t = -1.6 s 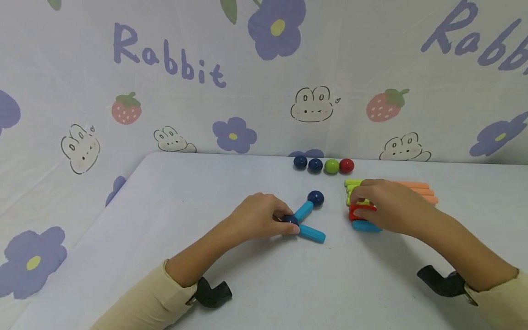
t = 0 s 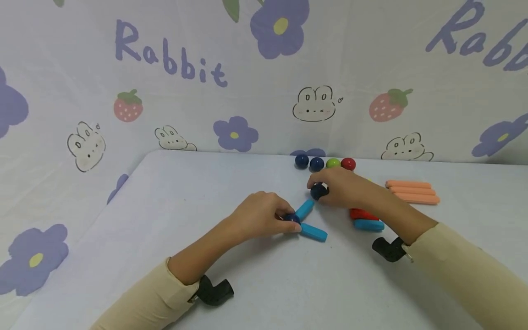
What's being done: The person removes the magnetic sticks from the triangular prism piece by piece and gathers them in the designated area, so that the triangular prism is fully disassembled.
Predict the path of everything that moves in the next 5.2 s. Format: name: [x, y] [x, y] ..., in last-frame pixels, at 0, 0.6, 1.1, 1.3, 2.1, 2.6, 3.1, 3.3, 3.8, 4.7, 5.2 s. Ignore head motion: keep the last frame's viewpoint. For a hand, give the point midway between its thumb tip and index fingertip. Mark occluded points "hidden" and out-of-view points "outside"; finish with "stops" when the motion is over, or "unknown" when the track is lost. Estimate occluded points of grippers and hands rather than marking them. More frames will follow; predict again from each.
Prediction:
dark blue magnetic ball: [319, 191] [302, 172] [288, 156] [287, 157] stops
light blue magnetic stick: [305, 209] [305, 209] [305, 209] [305, 209] [305, 209] [307, 214] [315, 220] [316, 222] [336, 232] [364, 233] [361, 231]
right hand: [314, 191] [301, 175] [290, 161] [289, 160] [289, 148] [304, 212] [310, 218] [313, 219] [332, 230] [364, 233] [339, 230]

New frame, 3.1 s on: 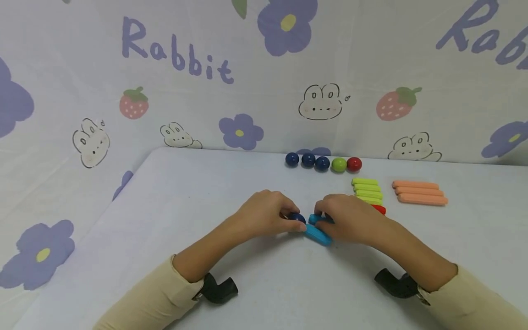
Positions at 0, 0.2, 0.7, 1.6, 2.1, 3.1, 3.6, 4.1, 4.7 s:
light blue magnetic stick: [320, 219] [321, 221] [342, 232] [370, 233] stops
light blue magnetic stick: [318, 235] [318, 235] [318, 235] [318, 235] [318, 235] [328, 236] [370, 245] [371, 241] [373, 241]
dark blue magnetic ball: [297, 219] [297, 219] [296, 220] [297, 219] [297, 219] [297, 219] [297, 219] [297, 219] [276, 163]
left hand: [303, 218] [303, 218] [303, 217] [303, 218] [304, 218] [303, 217] [303, 218] [304, 217] [286, 164]
right hand: [316, 218] [318, 218] [339, 230] [371, 233] [345, 230] [327, 235] [371, 245] [375, 241] [375, 241]

